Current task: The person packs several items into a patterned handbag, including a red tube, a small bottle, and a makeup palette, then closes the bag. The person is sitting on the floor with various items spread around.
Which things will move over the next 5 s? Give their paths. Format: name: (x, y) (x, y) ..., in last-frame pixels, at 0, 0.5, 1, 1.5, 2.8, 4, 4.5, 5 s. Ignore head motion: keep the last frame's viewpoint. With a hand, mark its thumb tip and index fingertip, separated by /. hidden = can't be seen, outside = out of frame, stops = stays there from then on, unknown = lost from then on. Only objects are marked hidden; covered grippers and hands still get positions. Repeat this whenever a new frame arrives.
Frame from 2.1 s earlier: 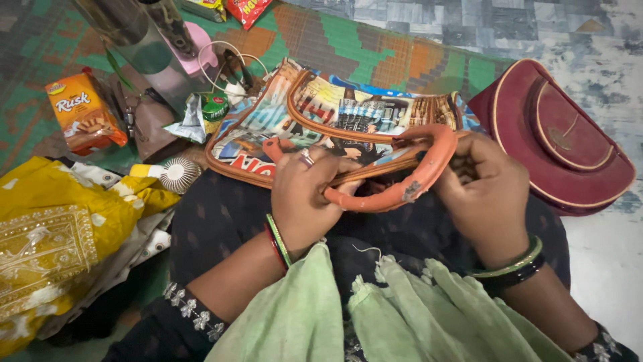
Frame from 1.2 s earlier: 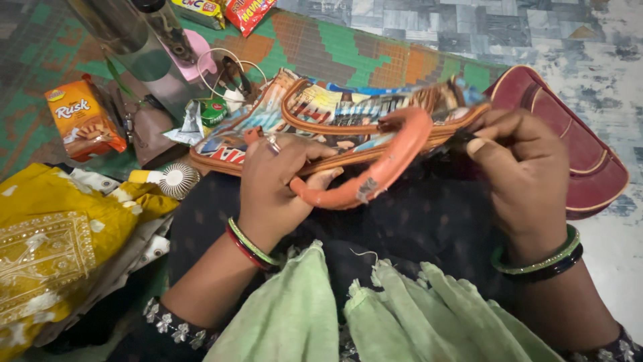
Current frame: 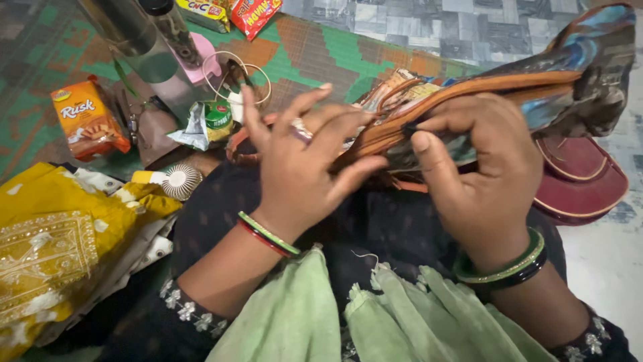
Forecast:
patterned handbag with orange handles: (442, 109) (455, 112) (456, 112) (447, 118) (429, 131) (405, 67) (404, 29) (366, 60)
left hand: (383, 161)/(366, 117) (397, 156)/(388, 137) (394, 160)/(383, 143) (354, 152)/(347, 132) (306, 152)/(286, 119) (274, 102)/(263, 81) (275, 62)/(256, 45) (300, 88)/(309, 85)
right hand: (421, 135)/(437, 134) (450, 132)/(465, 142) (495, 118)/(507, 132) (584, 112)/(590, 113) (469, 152)/(460, 135) (562, 26)/(558, 6) (544, 51)/(529, 32) (487, 89)/(438, 78)

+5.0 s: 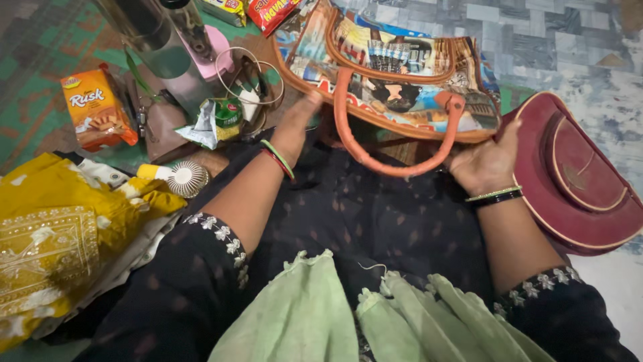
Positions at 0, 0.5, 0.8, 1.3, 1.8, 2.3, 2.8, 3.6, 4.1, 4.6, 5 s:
patterned handbag with orange handles: (390, 70) (391, 72) (395, 62) (384, 87) (379, 89) (391, 95) stops
left hand: (316, 93)/(325, 90) (346, 129)/(339, 90) (345, 106)/(338, 75) (336, 140)/(334, 137) (304, 138)/(272, 112) (317, 117)/(307, 98) (363, 139)/(405, 147) (259, 115)/(312, 100) (148, 126)/(206, 94) outside/(64, 129) outside
right hand: (516, 113)/(463, 95) (465, 120)/(448, 99) (499, 101)/(475, 76) (444, 153)/(433, 141) (457, 159)/(471, 146) (487, 143)/(489, 133) (573, 189)/(528, 168) (489, 122)/(453, 106) (408, 94)/(365, 87) (307, 84)/(255, 89) (216, 117)/(161, 140)

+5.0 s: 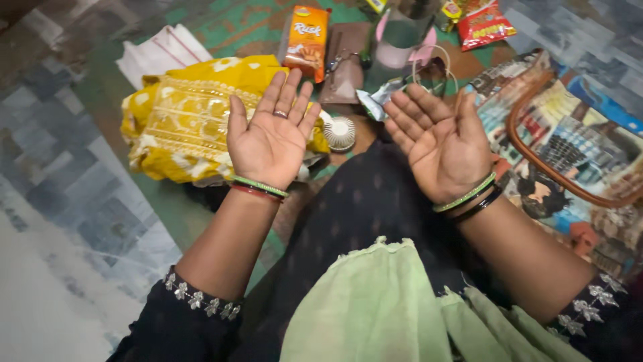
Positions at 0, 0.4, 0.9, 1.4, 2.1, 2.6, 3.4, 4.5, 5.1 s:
left hand: (231, 96)/(283, 72) (194, 126)/(243, 99) (215, 113)/(263, 93) (291, 81)/(343, 67) (454, 63)/(505, 68) (554, 101)/(603, 121) (555, 170)/(572, 186) (532, 177)/(497, 215) (535, 178)/(500, 216)
right hand: (476, 92)/(412, 89) (417, 111)/(353, 119) (469, 107)/(390, 104) (596, 116)/(500, 86) outside outside outside outside/(572, 271) outside/(572, 271)

